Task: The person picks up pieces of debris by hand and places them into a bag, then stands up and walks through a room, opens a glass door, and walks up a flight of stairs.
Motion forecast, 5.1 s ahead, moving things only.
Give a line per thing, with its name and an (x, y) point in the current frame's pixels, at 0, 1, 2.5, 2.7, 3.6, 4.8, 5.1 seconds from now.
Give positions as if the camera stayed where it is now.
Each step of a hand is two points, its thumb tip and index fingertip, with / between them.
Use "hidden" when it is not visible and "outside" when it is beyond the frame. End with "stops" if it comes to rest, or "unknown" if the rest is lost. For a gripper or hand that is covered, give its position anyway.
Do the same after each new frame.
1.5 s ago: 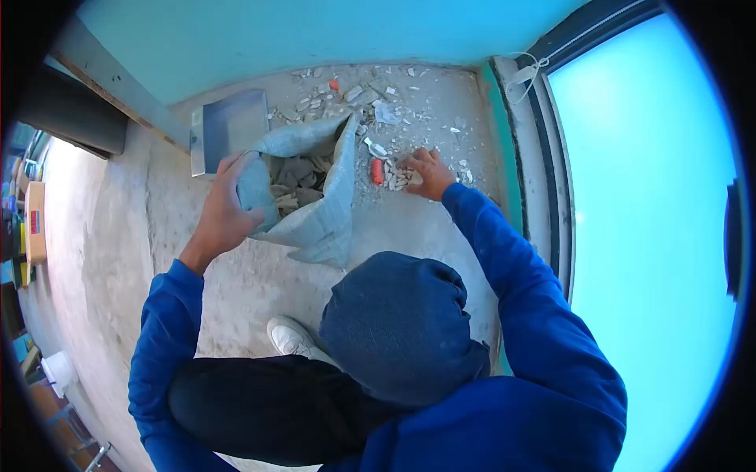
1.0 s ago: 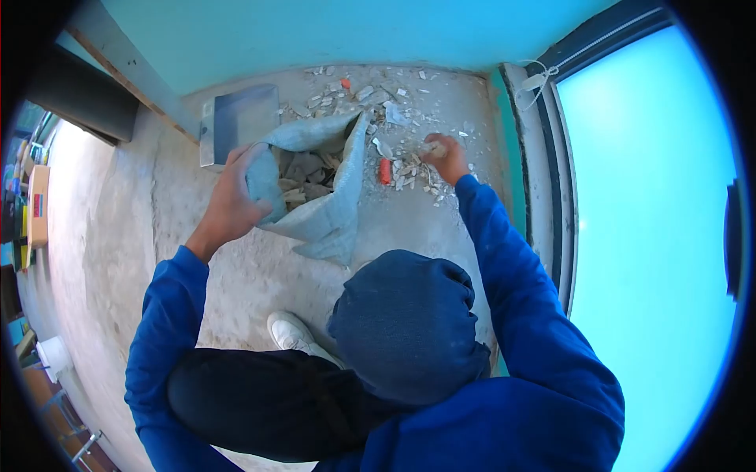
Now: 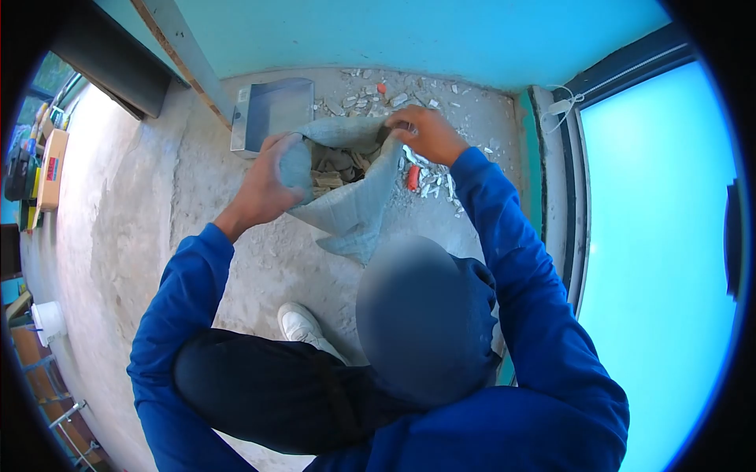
woven rubble sack: (343, 183) (303, 178) (298, 180) (295, 185) (292, 171) (295, 180) (295, 182)
red cylindrical scrap: (413, 177) (414, 181) hidden hidden (271, 213) stops
handful of plaster chunks: hidden (384, 118) (384, 118) (384, 118) (384, 118) (392, 140) (408, 120)
left hand: (298, 189)/(298, 137) (250, 191)/(262, 153) (254, 153)/(236, 104) (250, 166)/(229, 121) (233, 159)/(219, 124) (243, 172)/(234, 129) (243, 173)/(234, 129)
right hand: (398, 132)/(392, 125) (408, 156)/(409, 153) (375, 152)/(380, 140) (379, 148)/(384, 128) (370, 105)/(374, 80) (397, 155)/(386, 129) (398, 134)/(404, 110)

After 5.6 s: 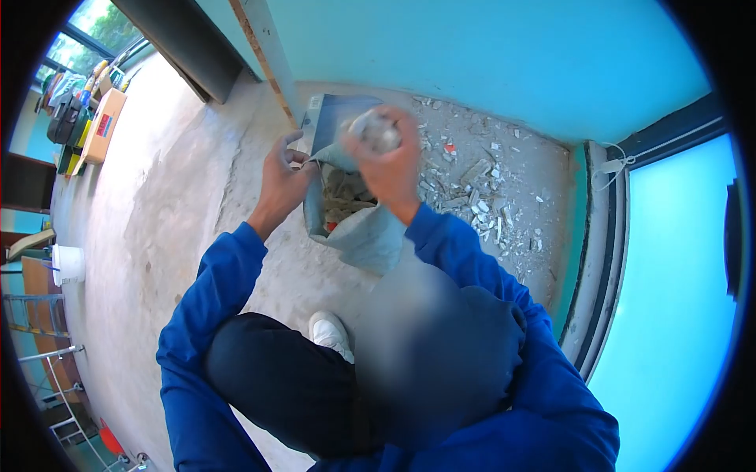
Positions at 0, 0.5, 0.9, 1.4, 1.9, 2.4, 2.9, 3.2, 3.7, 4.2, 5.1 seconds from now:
woven rubble sack: (352, 210) (352, 194) (352, 187) (359, 188) (358, 185) (365, 184) (365, 186) (363, 186) (369, 191) stops
handful of plaster chunks: (377, 131) (363, 192) hidden hidden hidden hidden hidden hidden hidden hidden hidden
left hand: (314, 167)/(300, 135) (284, 163)/(273, 134) (281, 168)/(273, 139) (291, 165)/(285, 133) (289, 168)/(283, 135) (298, 164)/(294, 130) (296, 165)/(294, 132) (295, 164)/(294, 132) (297, 161)/(295, 131) (298, 157)/(296, 127) (304, 161)/(305, 128)
right hand: (348, 138)/(375, 115) (416, 128)/(419, 118) (391, 148)/(391, 125) (443, 147)/(440, 135) (448, 125)/(446, 113) (460, 138)/(466, 126) (481, 138)/(486, 132) (492, 137)/(500, 130) (495, 144)/(499, 137) (521, 141)/(531, 132) (516, 202)/(520, 188)

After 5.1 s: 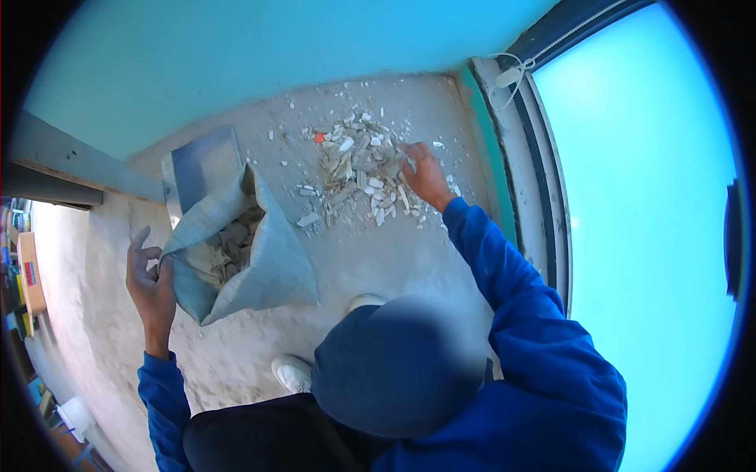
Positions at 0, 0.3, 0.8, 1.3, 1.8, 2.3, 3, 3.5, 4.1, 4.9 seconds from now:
handful of long rubble shards: hidden hidden hidden hidden hidden hidden hidden (339, 147) (345, 173) (347, 172)
left hand: (163, 260)/(147, 228) (165, 264)/(147, 232) (165, 265)/(148, 232) (165, 270)/(147, 234) (167, 270)/(151, 236) (170, 270)/(152, 236) (166, 275)/(148, 240) (169, 272)/(152, 237) (169, 271)/(154, 238) (193, 223)/(191, 212)
right hand: (410, 165)/(408, 147) (458, 195)/(468, 188) (464, 214)/(476, 199) (409, 199)/(414, 176) (470, 217)/(475, 204) (309, 200)/(299, 178) (322, 224)/(310, 220) (336, 167)/(332, 122) (356, 195)/(337, 156) (362, 184)/(350, 156)

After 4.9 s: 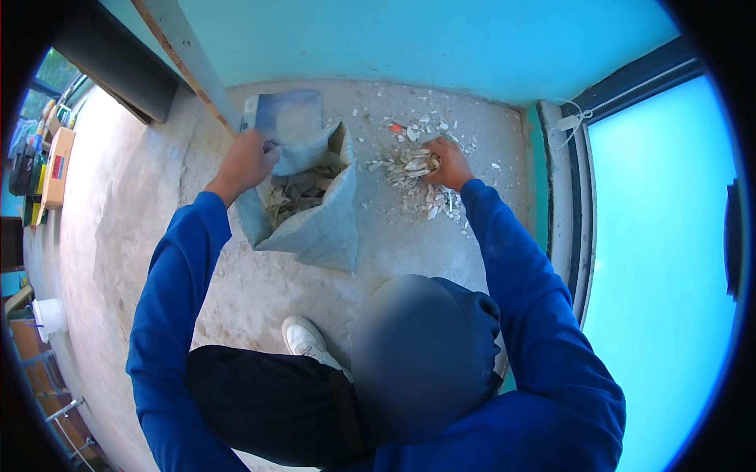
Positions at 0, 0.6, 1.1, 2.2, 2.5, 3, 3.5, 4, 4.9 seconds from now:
woven rubble sack: (302, 201) (305, 198) (309, 196) (297, 173) (299, 178) (304, 190) stops
handful of long rubble shards: (417, 163) (364, 118) (288, 189) hidden hidden hidden hidden hidden hidden
handful of rubble splinters: hidden hidden hidden hidden hidden hidden (424, 181) (428, 188) (436, 194)
left hand: (277, 151)/(276, 143) (270, 133)/(270, 131) (261, 130)/(262, 129) (354, 184)/(335, 180) (353, 194)/(337, 193) (292, 167)/(288, 161) (279, 162)/(278, 141) (320, 212)/(310, 204) (236, 156)/(230, 142)
right hand: (427, 177)/(424, 149) (380, 133)/(361, 100) (301, 141)/(290, 129) (374, 175)/(372, 158) (392, 174)/(389, 164) (395, 155)/(397, 135) (425, 201)/(419, 162) (428, 208)/(417, 168) (441, 207)/(426, 183)

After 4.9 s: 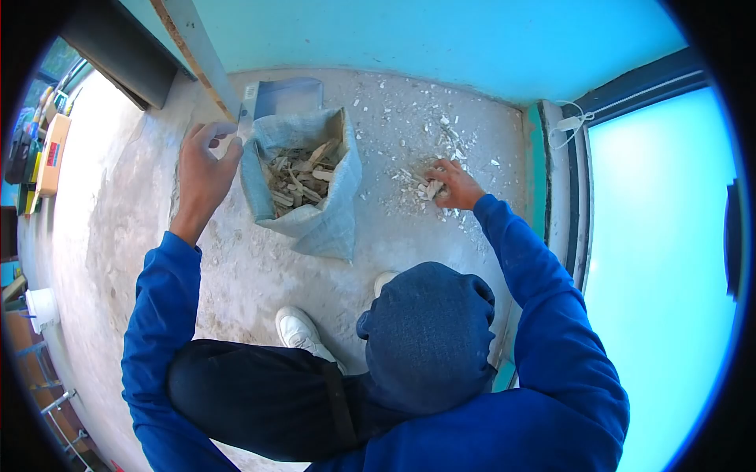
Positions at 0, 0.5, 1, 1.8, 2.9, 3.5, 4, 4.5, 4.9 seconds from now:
handful of rubble splinters: (435, 188) (440, 171) (408, 116) hidden hidden hidden hidden hidden hidden
handful of plaster fragments: hidden hidden hidden hidden (423, 167) (421, 188) (430, 177) (412, 101) (281, 178)
left hand: (236, 140)/(230, 126) (260, 153)/(241, 132) (248, 157)/(243, 136) (260, 160)/(240, 133) (280, 157)/(275, 157) (276, 157)/(270, 158) (271, 158)/(266, 159) (255, 149)/(254, 146) (247, 148)/(247, 140)
right hand: (440, 201)/(426, 176) (438, 183)/(436, 163) (397, 139)/(391, 107) (442, 129)/(448, 118) (410, 173)/(424, 145) (415, 202)/(416, 172) (430, 186)/(429, 168) (399, 116)/(398, 103) (288, 177)/(274, 159)

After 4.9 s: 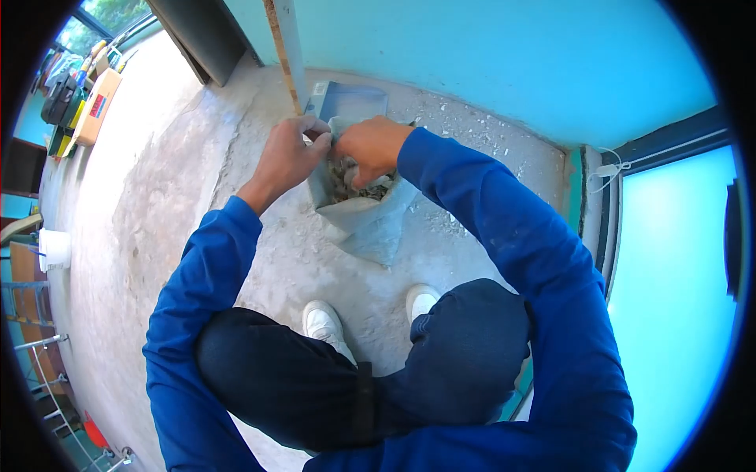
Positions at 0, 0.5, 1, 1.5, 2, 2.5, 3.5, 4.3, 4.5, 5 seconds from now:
handful of fine plaster crumbs: hidden hidden hidden hidden (496, 220) (484, 216) (499, 153) hidden hidden hidden
right hand: (358, 173)/(346, 154) (500, 124)/(496, 115) (452, 183)/(457, 166) (473, 214)/(474, 203) (487, 235)/(509, 221) (477, 221)/(494, 194) (488, 157)/(487, 155) (472, 186)/(473, 173) (479, 218)/(478, 203) (490, 249)/(515, 226)

